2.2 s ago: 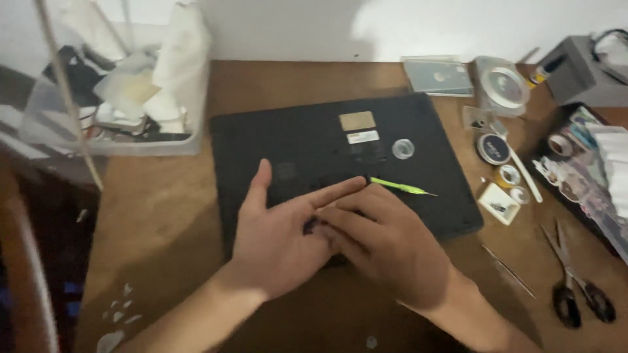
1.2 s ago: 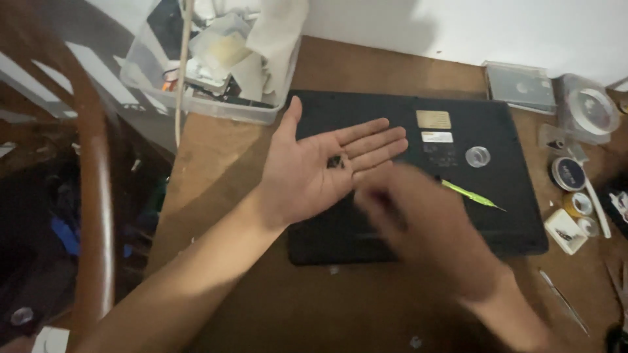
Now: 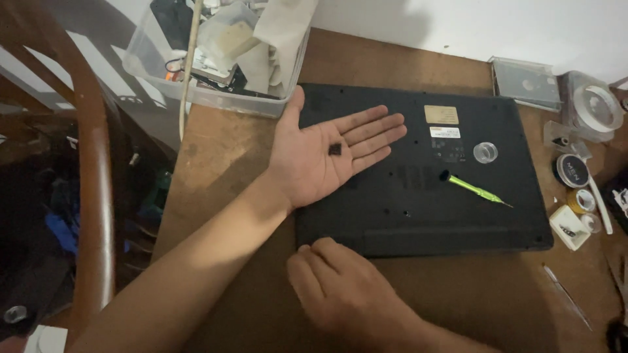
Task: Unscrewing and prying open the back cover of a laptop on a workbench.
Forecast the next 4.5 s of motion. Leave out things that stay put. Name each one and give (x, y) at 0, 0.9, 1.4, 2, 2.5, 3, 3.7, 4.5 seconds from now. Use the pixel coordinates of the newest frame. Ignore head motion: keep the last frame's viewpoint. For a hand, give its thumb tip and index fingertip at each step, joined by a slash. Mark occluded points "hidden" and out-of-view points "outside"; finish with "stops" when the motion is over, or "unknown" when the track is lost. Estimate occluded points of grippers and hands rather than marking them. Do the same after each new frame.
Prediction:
bunch of small black screws: (335, 149) (273, 178) (260, 175) (261, 172) (282, 201) (281, 195) (279, 194) (255, 193)
left hand: (300, 84)/(387, 112) (258, 121)/(322, 132) (237, 125)/(300, 125) (227, 118)/(301, 124) (246, 139)/(332, 152) (246, 132)/(330, 144) (241, 130)/(328, 141) (210, 136)/(297, 138)
right hand: (297, 252)/(311, 293) (303, 254)/(302, 252) (319, 252)/(305, 253) (308, 267)/(303, 258) (319, 231)/(312, 213) (292, 188)/(294, 199) (348, 197)/(342, 214) (349, 111)/(349, 108)

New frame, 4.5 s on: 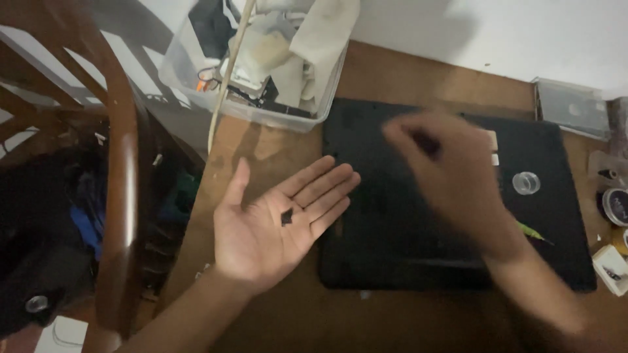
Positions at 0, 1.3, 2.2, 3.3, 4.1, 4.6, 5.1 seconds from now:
bunch of small black screws: (286, 217) (314, 207) (323, 218) (326, 212) stops
left hand: (244, 155)/(333, 162) (280, 144)/(358, 158) (286, 154)/(347, 182) (289, 145)/(380, 165) stops
right hand: (390, 135)/(389, 132) (371, 74)/(354, 78) (332, 221)/(335, 210) (374, 107)/(390, 113) (383, 119)/(374, 108) (383, 124)/(374, 109) (382, 117)/(378, 108)

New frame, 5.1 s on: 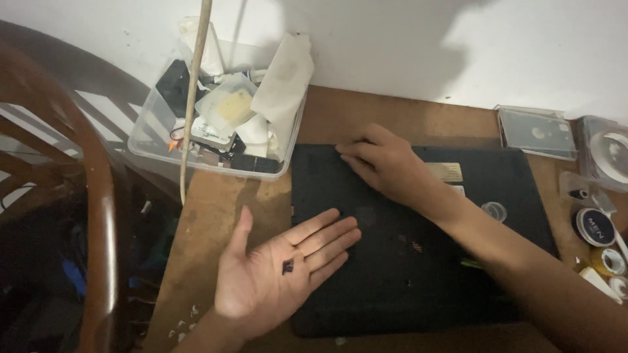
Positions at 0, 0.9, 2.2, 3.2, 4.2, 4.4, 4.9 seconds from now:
left hand: (246, 203)/(337, 214) (249, 201)/(340, 214) (256, 203)/(344, 212) (258, 197)/(348, 211) (257, 195)/(349, 206) (255, 201)/(346, 214) (262, 199)/(344, 213)
right hand: (346, 158)/(341, 150) (348, 166)/(336, 153) (412, 183)/(408, 181) (434, 145)/(433, 150) (361, 224)/(368, 233) (301, 272)/(299, 256) (416, 201)/(420, 204)

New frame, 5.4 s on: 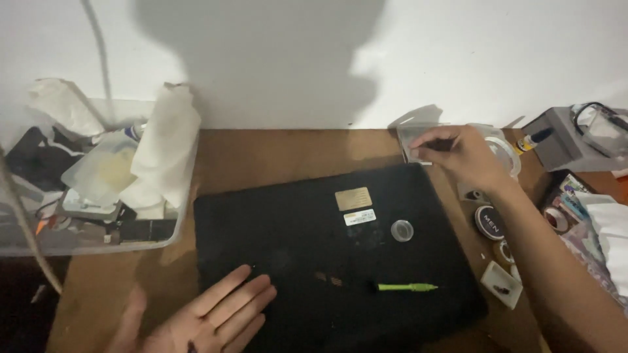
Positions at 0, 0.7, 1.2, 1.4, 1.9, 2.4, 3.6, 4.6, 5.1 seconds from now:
bunch of small black screws: (191, 346) outside outside outside outside outside hidden outside outside
left hand: (140, 278)/(252, 272) (19, 312)/(136, 269) outside/(95, 267) outside/(103, 266) outside/(97, 270) outside/(99, 273) (68, 303)/(186, 272) (1, 322)/(129, 270) outside/(129, 273)
right hand: (415, 154)/(409, 148) (289, 254)/(284, 253) (205, 265)/(199, 265) (203, 266)/(197, 265) (207, 271)/(201, 265) (208, 270)/(200, 265) (170, 345)/outside outside outside

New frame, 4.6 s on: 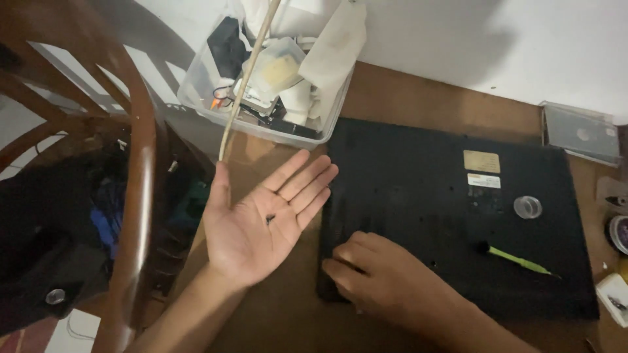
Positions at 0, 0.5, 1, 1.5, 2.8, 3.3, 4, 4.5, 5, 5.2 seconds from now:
bunch of small black screws: (270, 219) (267, 222) (267, 223) (269, 220) (291, 235) hidden hidden hidden hidden hidden
left hand: (218, 160)/(307, 152) (213, 164)/(304, 155) (212, 167)/(305, 156) (215, 165)/(305, 155) (239, 171)/(330, 178) (243, 170)/(283, 203) (266, 196)/(275, 194) (244, 161)/(287, 196) (238, 164)/(294, 192) (237, 162)/(291, 195)
right hand: (342, 271)/(326, 269) (334, 279)/(327, 275) (340, 268)/(345, 281) (330, 276)/(333, 276) (436, 250)/(447, 250) (358, 298)/(351, 290) (357, 298)/(350, 294) (344, 291)/(343, 291) (361, 279)/(355, 271) (356, 285)/(347, 278)

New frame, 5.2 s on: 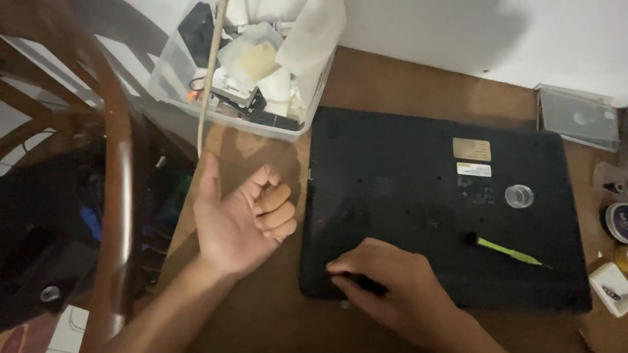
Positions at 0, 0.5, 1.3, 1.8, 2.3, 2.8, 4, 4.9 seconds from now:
left hand: (212, 154)/(268, 187) (212, 154)/(269, 187) (243, 188)/(261, 189) (346, 198)/(421, 246) (385, 189)/(459, 230) (299, 203)/(293, 195) (293, 216)/(288, 200) (297, 212)/(295, 195)
right hand: (337, 278)/(328, 271) (332, 278)/(320, 262) (338, 269)/(334, 264) (404, 278)/(391, 288) (408, 289)/(405, 295) (490, 228)/(494, 206) (493, 231)/(489, 213) (495, 232)/(492, 211)

